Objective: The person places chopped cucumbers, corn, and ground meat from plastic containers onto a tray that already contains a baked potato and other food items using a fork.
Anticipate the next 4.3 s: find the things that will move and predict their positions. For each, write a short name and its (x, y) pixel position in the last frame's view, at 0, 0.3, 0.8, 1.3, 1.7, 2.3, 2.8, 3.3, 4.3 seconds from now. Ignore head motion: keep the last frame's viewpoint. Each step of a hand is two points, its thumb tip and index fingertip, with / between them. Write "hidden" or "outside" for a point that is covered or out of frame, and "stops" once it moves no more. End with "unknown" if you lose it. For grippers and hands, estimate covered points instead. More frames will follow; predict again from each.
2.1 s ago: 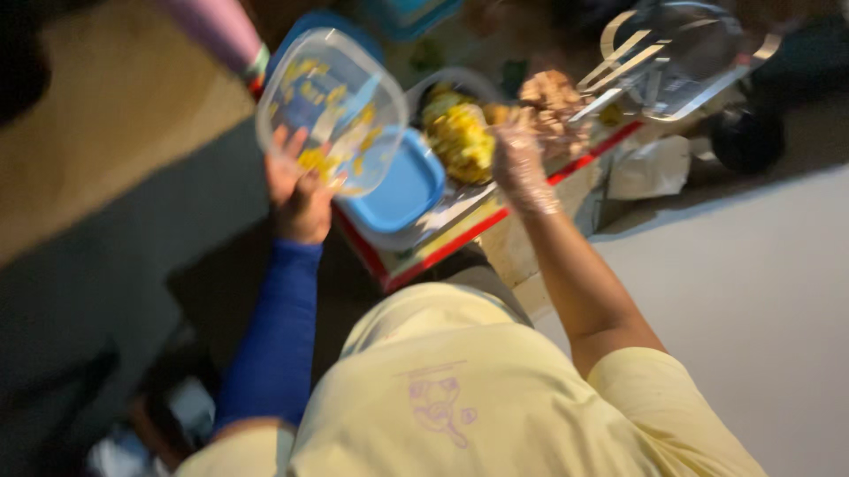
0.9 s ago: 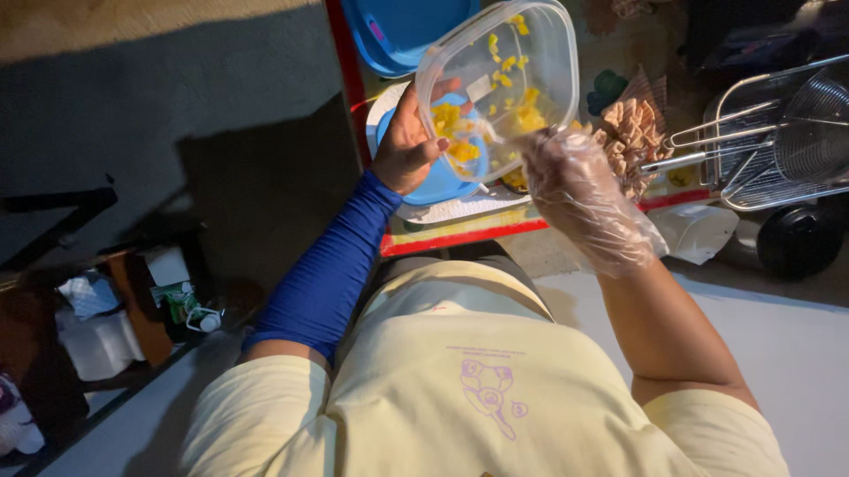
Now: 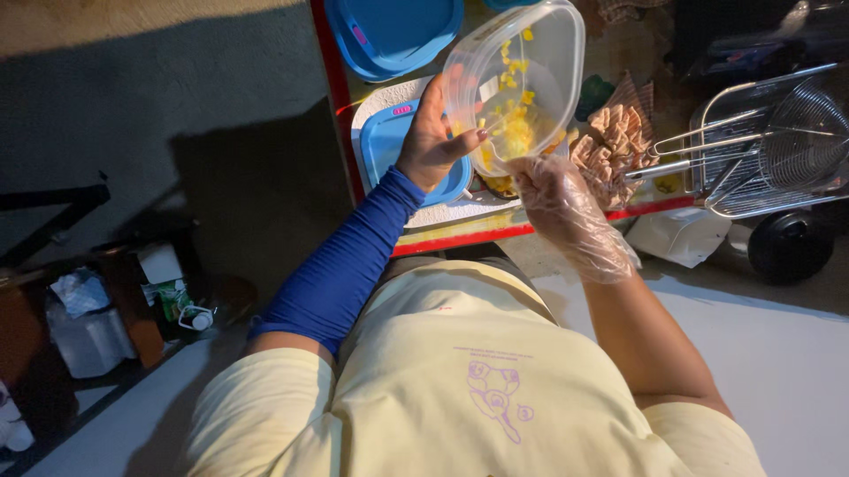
clear plastic corn container: (513, 87) (512, 86) (511, 87) (455, 67) (434, 67) (437, 67) (459, 61) (467, 60) (509, 89)
white plastic fork: (494, 154) (495, 159) (506, 151) (558, 146) (569, 136) (592, 133) (600, 154) (600, 167) (564, 114)
left hand: (479, 137)/(457, 68) (476, 140)/(456, 71) (470, 139)/(454, 71) (432, 114)/(393, 53) (417, 116)/(373, 60) (420, 117)/(377, 62) (438, 109)/(397, 48) (442, 110)/(403, 46) (473, 133)/(449, 62)
right hand: (516, 170)/(510, 163) (510, 176)/(501, 170) (527, 175)/(518, 165) (572, 168)/(565, 162) (577, 149)/(572, 143) (603, 150)/(597, 141) (602, 179)/(603, 172) (600, 193)/(603, 181) (604, 151)/(596, 139)

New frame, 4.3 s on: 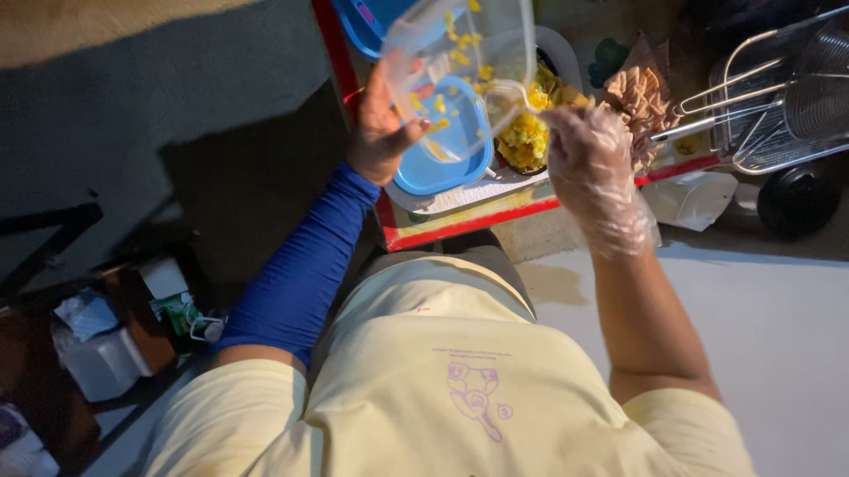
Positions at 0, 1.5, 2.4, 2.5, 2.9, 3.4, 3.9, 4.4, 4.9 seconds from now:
clear plastic corn container: (458, 73) (402, 58) (444, 69) (449, 71) (489, 88) (491, 83) (496, 75) (447, 62) (425, 63)
white plastic fork: (517, 95) (547, 125) (576, 77) (582, 73) (523, 38) (474, 116) (470, 141) (546, 120) (572, 77)
left hand: (424, 122)/(395, 50) (382, 104)/(341, 48) (421, 113)/(388, 52) (421, 115)/(390, 53) (430, 138)/(427, 64) (432, 139)/(427, 52) (453, 131)/(436, 49) (417, 113)/(390, 39) (397, 115)/(361, 48)
right hand: (562, 130)/(553, 119) (554, 155)/(553, 149) (595, 123)/(589, 100) (597, 120)/(590, 99) (547, 92)/(538, 73) (518, 125)/(494, 116) (499, 147)/(484, 145) (565, 139)/(557, 133) (594, 128)/(583, 102)

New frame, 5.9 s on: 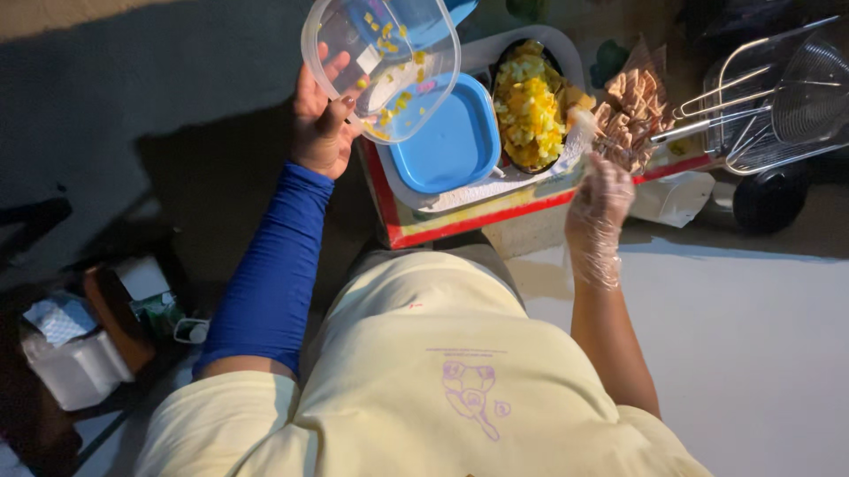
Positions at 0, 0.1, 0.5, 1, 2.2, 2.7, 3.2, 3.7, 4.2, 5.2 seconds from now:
clear plastic corn container: (381, 61) (382, 56) (414, 81) (316, 64) (357, 20) (354, 32) (356, 34) (333, 20) (303, 31) (325, 12)
white plastic fork: (585, 130) (575, 138) (454, 96) hidden hidden hidden hidden hidden hidden hidden
blue square lid with pink label: (339, 19) (339, 19) (339, 19) outside (384, 7) (371, 21) (368, 23) (335, 5) (288, 3) outside
blue square lid with pink label: (443, 134) (443, 134) (443, 134) (443, 134) (443, 134) (443, 134) (443, 134) (443, 134) (443, 134) (381, 123)
left hand: (350, 99)/(322, 47) (350, 97)/(323, 49) (352, 116)/(355, 69) (268, 97)/(285, 81) (315, 43)/(317, 37) (312, 34)/(300, 23) (307, 19)/(307, 34) (276, 26)/(277, 27) (236, 19)/(241, 28) (338, 145)/(337, 137)
right hand: (591, 185)/(585, 163) (588, 184)/(580, 162) (502, 112)/(503, 96) outside (441, 32)/(443, 27) (430, 33)/(440, 41) (431, 24)/(436, 38) (430, 19)/(428, 26) (468, 13)/(468, 11) (443, 153)/(452, 140)

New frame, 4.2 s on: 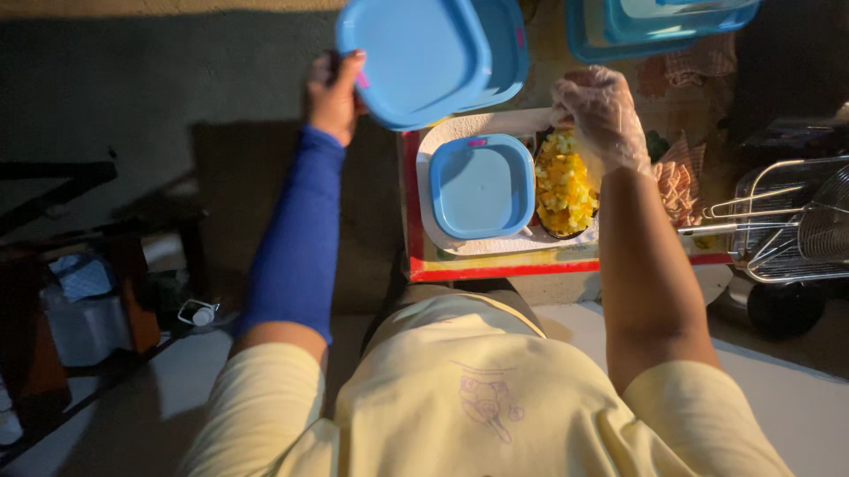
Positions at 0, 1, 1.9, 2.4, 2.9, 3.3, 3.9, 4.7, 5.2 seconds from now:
clear plastic corn container: (414, 73) (433, 61) (433, 61) hidden hidden hidden hidden hidden hidden
blue square lid with pink label: (414, 50) (431, 51) (431, 51) hidden hidden hidden hidden hidden hidden
blue square lid with pink label: (482, 186) (452, 159) (458, 144) (471, 105) (485, 65) stops
white plastic fork: hidden hidden (485, 201) (473, 172) (497, 162) (486, 168) (476, 191) (510, 181) (607, 161)
left hand: (356, 53)/(354, 60) (399, 171)/(397, 163) (411, 174)/(398, 165) unknown
right hand: (560, 84)/(557, 82) (509, 195)/(517, 185) (507, 163)/(505, 166) (518, 173)/(507, 179) (505, 183)/(504, 188) (494, 184)/(492, 189) (479, 204)/(477, 201) (522, 202)/(519, 198) (608, 183)/(605, 175)

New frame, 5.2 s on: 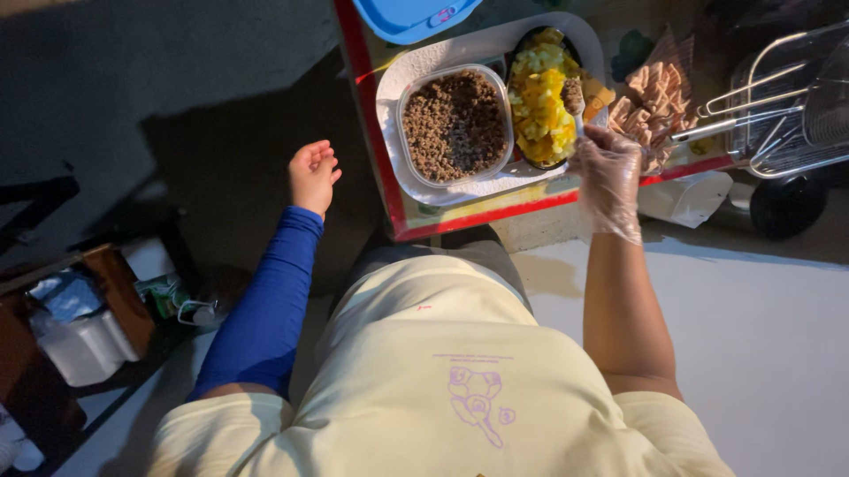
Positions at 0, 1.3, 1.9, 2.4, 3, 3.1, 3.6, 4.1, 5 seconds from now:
white plastic fork: (577, 113) (576, 102) (579, 127) (530, 138) (488, 159) (481, 162) (474, 162) (557, 144) (569, 146)
left hand: (329, 156)/(328, 143) (341, 159)/(333, 145) (363, 151)/(360, 140) (397, 152)/(397, 133) (418, 150)/(409, 129) (418, 150)/(410, 129) (374, 147)/(367, 127) (327, 150)/(317, 131) (338, 147)/(328, 126)
right hand: (580, 137)/(577, 128) (571, 141)/(571, 127) (573, 161)/(573, 150) (544, 169)/(545, 156) (512, 167)/(495, 163) (501, 171)/(488, 166) (492, 174)/(484, 170) (571, 165)/(566, 157) (563, 170)/(568, 155)

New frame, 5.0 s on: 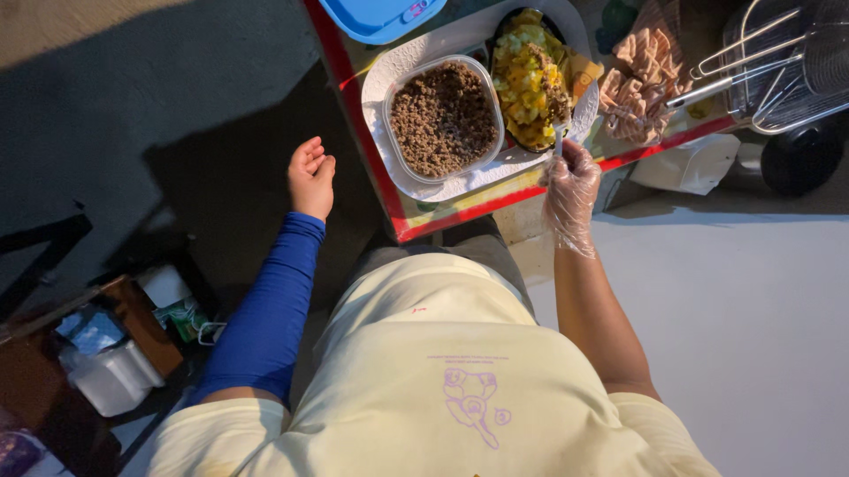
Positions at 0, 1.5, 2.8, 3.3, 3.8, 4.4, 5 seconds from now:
white plastic fork: (558, 129) (480, 132) (463, 144) (546, 97) (553, 89) (553, 81) (476, 98)
left hand: (330, 158)/(318, 139) (390, 165)/(385, 146) (340, 172)/(328, 153) (329, 175)/(318, 158) (331, 174)/(318, 157) (333, 175)/(319, 157) (346, 171)/(335, 153)
right hand: (556, 154)/(558, 138) (515, 157)/(497, 144) (485, 162)/(478, 157) (558, 117)/(552, 112) (567, 116)/(564, 108) (573, 120)/(567, 109) (498, 113)/(501, 130)

